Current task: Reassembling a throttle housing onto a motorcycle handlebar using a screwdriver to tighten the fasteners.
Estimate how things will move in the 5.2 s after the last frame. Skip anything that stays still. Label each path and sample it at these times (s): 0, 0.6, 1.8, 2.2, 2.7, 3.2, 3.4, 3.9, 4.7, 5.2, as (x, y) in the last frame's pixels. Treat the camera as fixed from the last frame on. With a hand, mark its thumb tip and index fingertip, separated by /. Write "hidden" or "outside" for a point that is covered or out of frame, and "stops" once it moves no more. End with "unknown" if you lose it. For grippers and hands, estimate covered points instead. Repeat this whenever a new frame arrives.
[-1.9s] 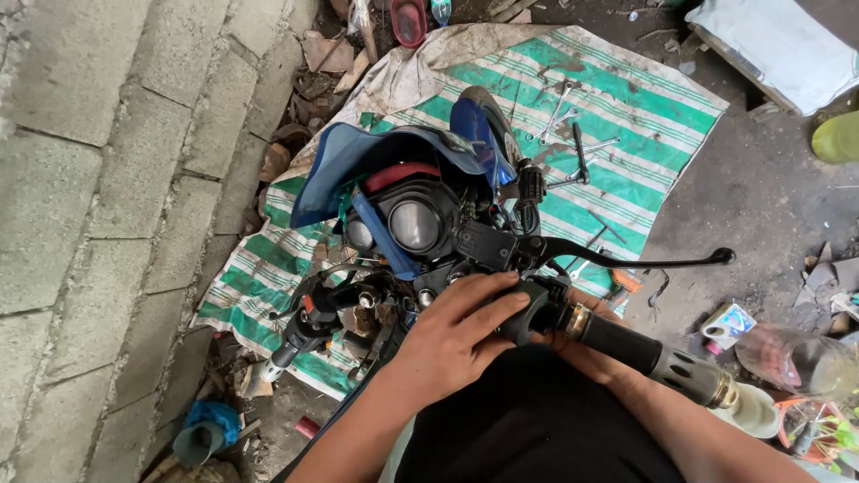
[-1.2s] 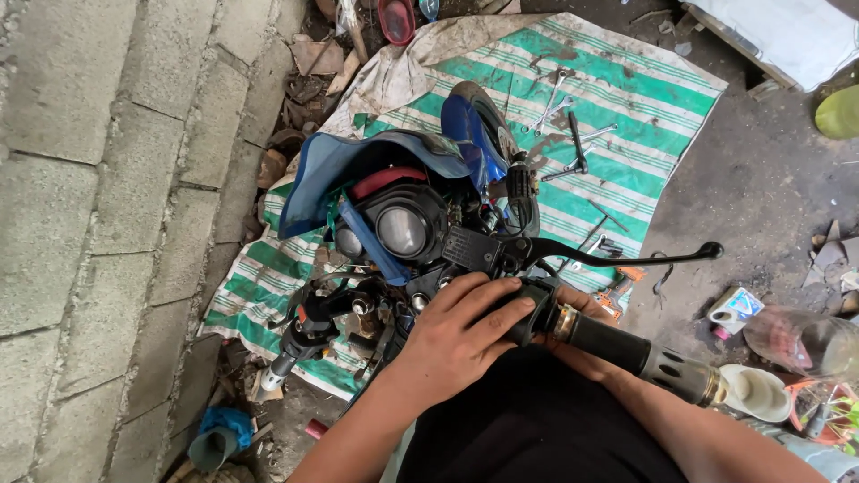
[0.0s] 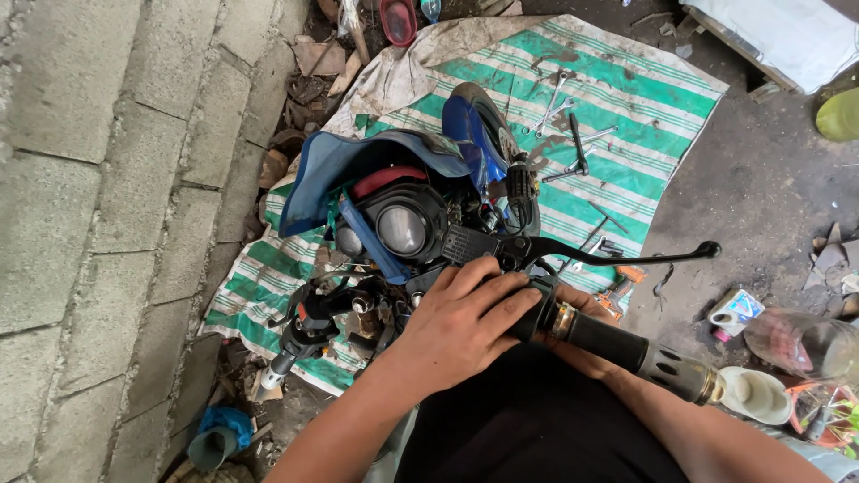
black throttle housing: (534, 309) (533, 308) (527, 308) (534, 314) (535, 319) (536, 312) (537, 317) stops
left hand: (523, 336)/(540, 291) (518, 331)/(538, 281) (480, 330)/(456, 323) (510, 318)/(503, 298) (506, 314)/(516, 303) (510, 316)/(516, 295) (505, 306)/(520, 297) (511, 326)/(506, 316) (508, 306)/(512, 293) (513, 301)/(505, 284)
right hand: (551, 313)/(541, 300) (552, 311)/(539, 300) (541, 324)/(524, 297) (544, 306)/(530, 303) (556, 303)/(536, 298) (559, 292)/(526, 276) (560, 308)/(540, 299) (552, 306)/(543, 298) (561, 304)/(547, 311) (542, 305)/(549, 311)

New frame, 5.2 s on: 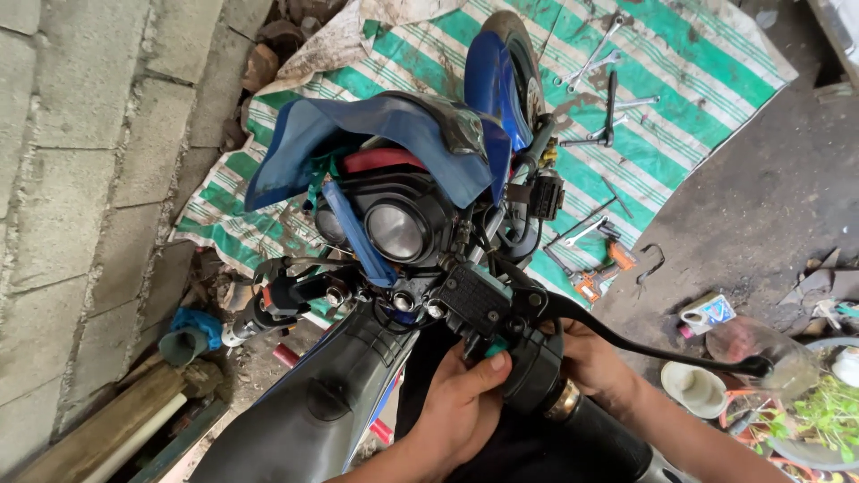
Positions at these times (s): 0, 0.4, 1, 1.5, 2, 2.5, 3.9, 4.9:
black throttle housing: (533, 370) (529, 356) (526, 367) (528, 365) (527, 365) (528, 364) (526, 372) (635, 238)
left hand: (507, 356)/(501, 323) (504, 342)/(511, 324) (505, 345)/(500, 343) (506, 342)/(486, 348) (505, 342)/(495, 339) (505, 343)/(483, 346) (505, 349)/(515, 324) (543, 220)/(546, 225)
right hand: (534, 342)/(540, 350) (527, 363)/(516, 350) outside outside/(665, 446) outside/(673, 426) outside/(693, 418) (390, 302)/(377, 271) (368, 418)/(352, 379)

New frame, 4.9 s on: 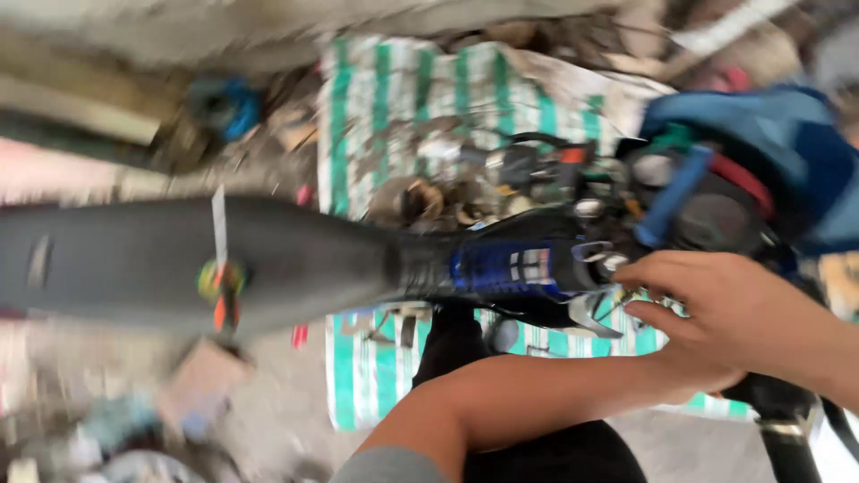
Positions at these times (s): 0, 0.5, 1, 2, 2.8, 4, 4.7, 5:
orange and black screwdriver: (223, 275) (223, 275) (211, 270) hidden (644, 381) (675, 294) stops
black throttle housing: (776, 393) hidden hidden (735, 355) (741, 355) (751, 334) (747, 325) (745, 323)
right hand: (632, 313)/(622, 279) (223, 329)/(203, 290) (199, 338)/(205, 301) unknown

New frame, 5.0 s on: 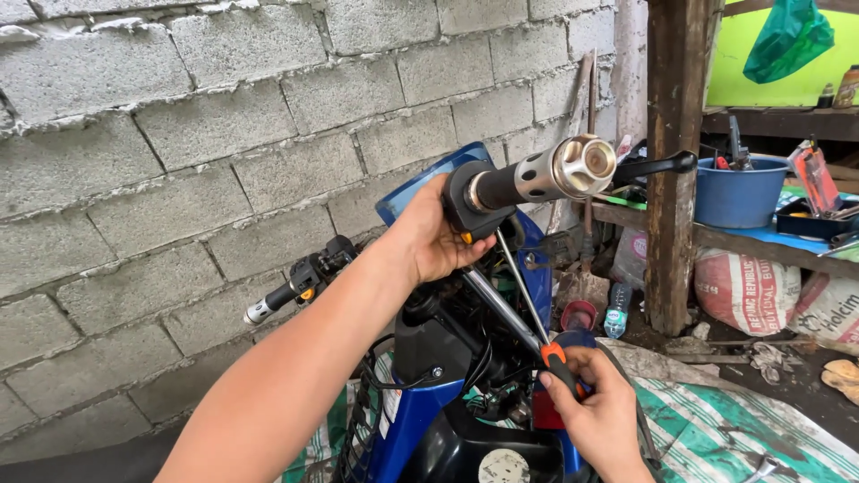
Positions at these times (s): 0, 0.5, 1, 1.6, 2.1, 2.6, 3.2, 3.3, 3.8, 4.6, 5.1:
orange and black screwdriver: (546, 341) (548, 340) (549, 335) (560, 330) (541, 335) (546, 339) (546, 335) (541, 332) (545, 368) (545, 366) (547, 360)
left hand: (460, 175)/(489, 213) (463, 174)/(488, 211) (462, 170)/(485, 203) (457, 171)/(481, 192) (458, 175)/(484, 206) (460, 174)/(484, 207) (458, 175)/(479, 205) (456, 175)/(481, 204) (453, 173)/(480, 202) (443, 171)/(470, 192) (442, 172)/(472, 191)
right hand: (547, 377)/(558, 356) (550, 374)/(563, 360) (554, 370)/(561, 351) (563, 364)/(581, 338) (558, 363)/(545, 348) (557, 368)/(548, 349) (557, 355)/(537, 342) (550, 359)/(531, 346) (550, 398)/(552, 374) (544, 396)/(544, 372) (542, 387)/(547, 371)

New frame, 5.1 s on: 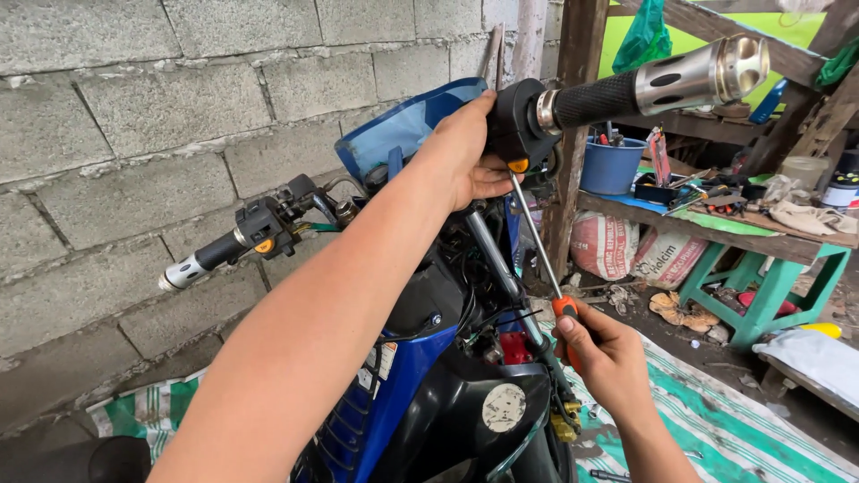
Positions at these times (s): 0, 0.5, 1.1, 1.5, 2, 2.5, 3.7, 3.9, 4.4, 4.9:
orange and black screwdriver: (560, 295) (551, 288) (548, 282) (548, 284) (540, 288) (546, 284) stops
left hand: (489, 92)/(500, 122) (463, 147)/(463, 81) (524, 177)/(500, 82) (516, 168)/(499, 87) (510, 154)/(494, 96) (511, 147)/(491, 99) (515, 150)/(495, 99) (515, 150)/(494, 98) (507, 149)/(493, 97) (505, 152)/(493, 99)
right hand: (562, 320)/(555, 307) (544, 319)/(550, 308) (546, 310)/(542, 292) (549, 312)/(535, 303) (547, 309)/(533, 305) (549, 310)/(537, 301) (551, 311)/(532, 304) (541, 320)/(542, 310) (565, 305)/(550, 305) (562, 311)/(546, 309)

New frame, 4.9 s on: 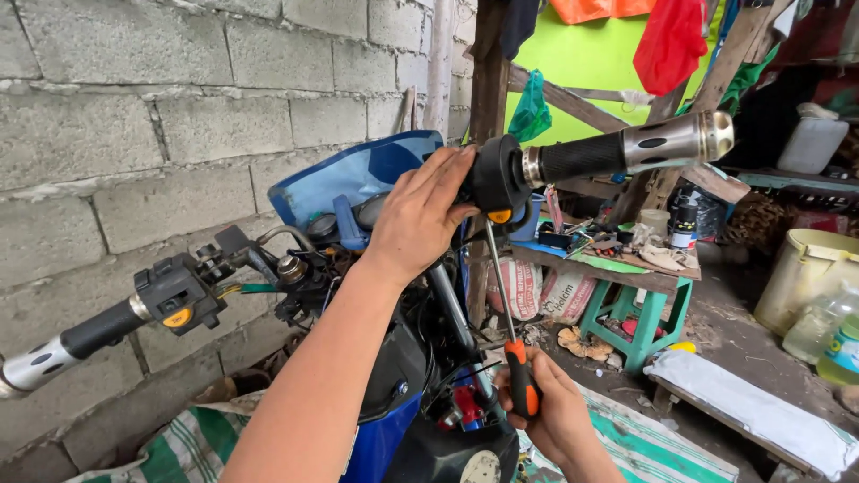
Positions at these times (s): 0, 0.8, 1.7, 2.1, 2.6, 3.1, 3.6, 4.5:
orange and black screwdriver: (513, 338) (497, 344) (474, 343) (465, 344) (484, 330) (481, 336) stops
black throttle housing: (501, 178) (504, 180) (512, 181) (524, 182) (524, 186) stops
left hand: (478, 206)/(469, 155) (463, 220)/(476, 153) (520, 204)/(520, 135) (530, 206)/(533, 139) (530, 208)/(530, 136) (529, 205)/(536, 136) (521, 203)/(524, 139) (524, 205)/(528, 143)
right hand: (532, 362)/(512, 361) (518, 376)/(495, 366) (491, 383)/(478, 366) (482, 384)/(469, 377) (505, 366)/(490, 340) (499, 372)/(489, 346) stops

